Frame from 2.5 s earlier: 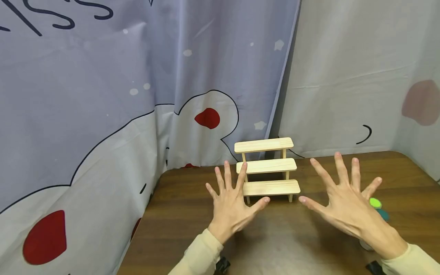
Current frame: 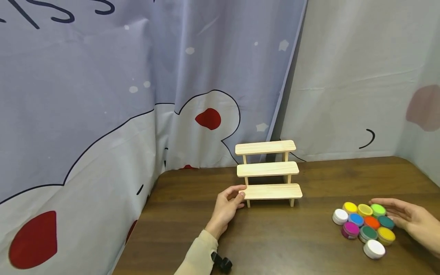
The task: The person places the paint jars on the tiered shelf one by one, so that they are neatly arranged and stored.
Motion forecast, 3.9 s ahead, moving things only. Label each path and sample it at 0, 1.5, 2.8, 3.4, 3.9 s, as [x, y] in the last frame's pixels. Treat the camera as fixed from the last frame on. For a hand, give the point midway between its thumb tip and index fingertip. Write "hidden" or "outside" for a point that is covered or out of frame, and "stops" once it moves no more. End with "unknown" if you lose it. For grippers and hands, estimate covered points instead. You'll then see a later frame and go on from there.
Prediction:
lime green paint jar: [377, 211] [382, 205] [318, 134] [284, 129] [259, 134]
right hand: [372, 207] [376, 202] [313, 131] [281, 127] [256, 132]

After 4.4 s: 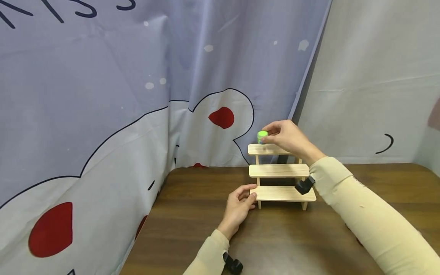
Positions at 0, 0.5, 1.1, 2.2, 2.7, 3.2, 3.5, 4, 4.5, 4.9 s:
lime green paint jar: [263, 137] [254, 143] stops
right hand: [258, 137] [250, 142] [250, 145] [252, 147] [252, 137] [262, 124] [273, 117] [307, 114] [337, 123] [360, 130]

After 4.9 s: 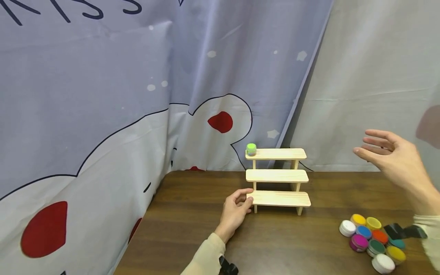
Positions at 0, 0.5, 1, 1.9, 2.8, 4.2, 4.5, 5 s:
right hand: [354, 138] [369, 153] [383, 186] [388, 219] [392, 230] [384, 238] [388, 237] [391, 230]

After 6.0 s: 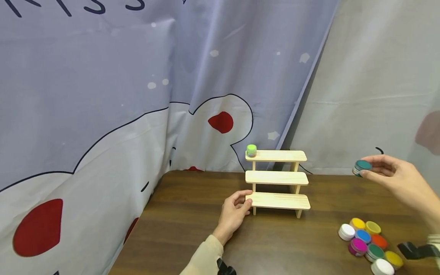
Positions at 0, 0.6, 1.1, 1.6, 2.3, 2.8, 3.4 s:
teal paint jar: [362, 169] [319, 146] [298, 141] [280, 144] [267, 149] stops
right hand: [354, 167] [313, 144] [293, 140] [275, 143] [263, 148] stops

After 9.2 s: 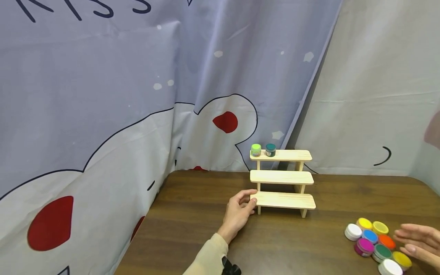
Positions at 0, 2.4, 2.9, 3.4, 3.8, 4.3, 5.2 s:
yellow paint jar: [401, 261] [401, 261] [403, 259] [404, 256] [409, 236] [404, 206] [364, 167]
right hand: [398, 233] [394, 257] unknown

